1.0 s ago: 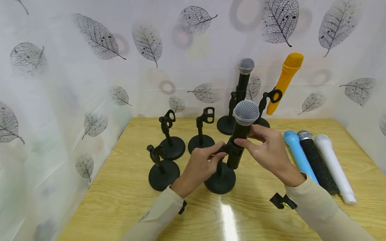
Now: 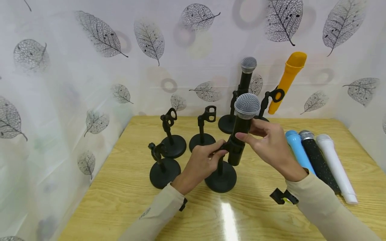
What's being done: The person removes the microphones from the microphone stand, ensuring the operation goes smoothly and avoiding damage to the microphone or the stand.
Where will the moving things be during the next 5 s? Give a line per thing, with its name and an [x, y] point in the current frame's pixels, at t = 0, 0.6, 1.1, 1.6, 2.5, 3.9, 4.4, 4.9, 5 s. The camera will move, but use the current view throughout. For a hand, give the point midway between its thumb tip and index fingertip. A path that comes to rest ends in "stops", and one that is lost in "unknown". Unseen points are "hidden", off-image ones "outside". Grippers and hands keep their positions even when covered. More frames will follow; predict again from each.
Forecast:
black microphone with silver mesh head: [241, 130] [242, 128] [244, 126] [243, 126] [243, 121] [249, 109] [256, 98] stops
right hand: [237, 132] [238, 130] [240, 129] [240, 128] [241, 122] [246, 107] [254, 96] stops

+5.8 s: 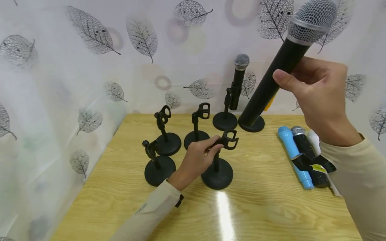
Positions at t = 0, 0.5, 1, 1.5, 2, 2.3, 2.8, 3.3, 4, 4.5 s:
black microphone with silver mesh head: [281, 67] [274, 95] [269, 129] [272, 150] [278, 159] [279, 161] [280, 162] [279, 161] [276, 153] [276, 153]
black microphone stand with slotted clip: [217, 165] [217, 164] [212, 164] [199, 162] [195, 160] stops
left hand: [222, 144] [221, 154] [214, 156] [201, 155] [196, 153] [195, 152] [195, 152] [184, 164] [151, 177] [157, 173]
right hand: [276, 67] [275, 93] [271, 120] [272, 138] [276, 146] [276, 148] [277, 154] [276, 152] [223, 161] [200, 172]

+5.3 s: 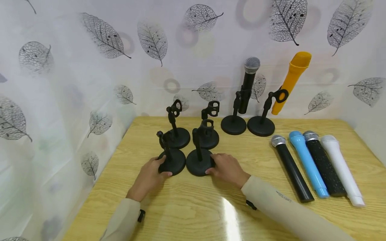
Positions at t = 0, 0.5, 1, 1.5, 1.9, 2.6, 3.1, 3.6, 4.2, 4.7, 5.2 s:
black microphone with silver mesh head: [247, 85] [247, 85] [247, 85] [247, 85] [247, 85] [249, 86] [251, 90] [256, 99] [261, 115] [260, 123] [258, 128]
black microphone stand with ring clip: [235, 116] [235, 116] [235, 116] [235, 116] [237, 115] [238, 116] [239, 121] [242, 129] [242, 144] [240, 152] [237, 156]
left hand: [168, 165] [172, 169] [223, 171] [245, 132] [240, 109] [239, 101] [242, 105] [246, 113] [248, 131] [245, 143] [241, 148]
right hand: [208, 168] [221, 161] [252, 166] [264, 168] [264, 168] [266, 168] [266, 168] [267, 166] [269, 157] [269, 144] [258, 130]

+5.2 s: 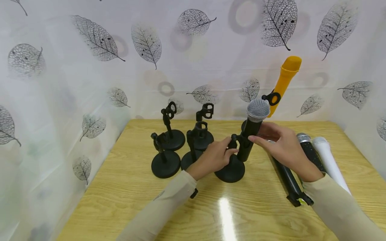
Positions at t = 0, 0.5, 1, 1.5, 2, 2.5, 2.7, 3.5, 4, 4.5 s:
black microphone with silver mesh head: [250, 131] [246, 133] [247, 133] [247, 133] [248, 130] [249, 125] [250, 123] [253, 115] [254, 112] [257, 106]
left hand: [235, 151] [234, 145] [234, 141] stops
right hand: [251, 132] [245, 133] [245, 135] [246, 133] [246, 131] [248, 126] [249, 123] [251, 115] [252, 111] [255, 105]

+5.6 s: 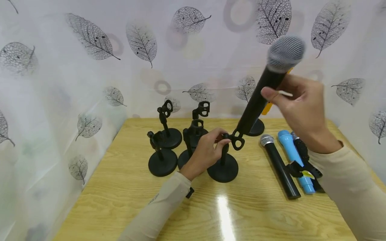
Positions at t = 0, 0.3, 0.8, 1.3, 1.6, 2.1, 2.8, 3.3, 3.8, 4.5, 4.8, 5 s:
black microphone with silver mesh head: [280, 167] [280, 167] [280, 167] [280, 167] [280, 167] [280, 167] [280, 167] [272, 167] [270, 167] [273, 169] [273, 168] [276, 168]
black microphone with silver mesh head: [265, 89] [290, 71] [293, 112] [293, 145] [293, 154] [289, 159] [287, 162] [287, 162] [286, 162] [283, 159] stops
black microphone stand with ring clip: [224, 158] [224, 158] [224, 158] [224, 158] [224, 158] [224, 157] [225, 154] [227, 144] [226, 133] [226, 127] stops
left hand: [230, 138] [230, 138] [230, 143] [229, 151] [229, 155] [228, 155] [228, 152] [230, 142] [229, 131] [228, 124] stops
right hand: [267, 82] [289, 67] [292, 106] [287, 132] [284, 143] [283, 148] [281, 151] [283, 151] [281, 148] [254, 154] [252, 157] [254, 158]

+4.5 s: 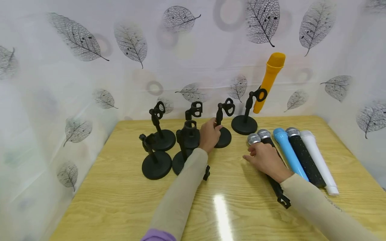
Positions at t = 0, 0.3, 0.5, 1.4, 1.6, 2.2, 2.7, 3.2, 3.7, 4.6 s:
black microphone with silver mesh head: [266, 167] [266, 166] [269, 166] [277, 161] stops
black microphone with silver mesh head: [276, 157] [276, 157] [278, 156] [286, 153] stops
orange microphone: [268, 82] [268, 82] [268, 82] [268, 82] [268, 82] [268, 82] [268, 82] [269, 82] [269, 84] [270, 93]
black microphone stand with ring clip: [247, 115] [247, 115] [247, 115] [247, 115] [247, 115] [247, 115] [247, 115] [248, 115] [248, 118] [247, 128]
light blue microphone: [292, 157] [292, 157] [292, 157] [299, 155] stops
glittery black microphone: [305, 157] [305, 157] [305, 157] [312, 156] stops
white microphone: [320, 162] [320, 162] [320, 162] [325, 160] [327, 160] stops
left hand: [221, 124] [221, 122] [221, 121] [220, 119] [219, 119] [236, 129] [247, 105] [250, 100] [252, 103] [252, 113]
right hand: [247, 153] [245, 156] [248, 157] [256, 149] [257, 149] [254, 147] [251, 150] [248, 154] [250, 155] [256, 151]

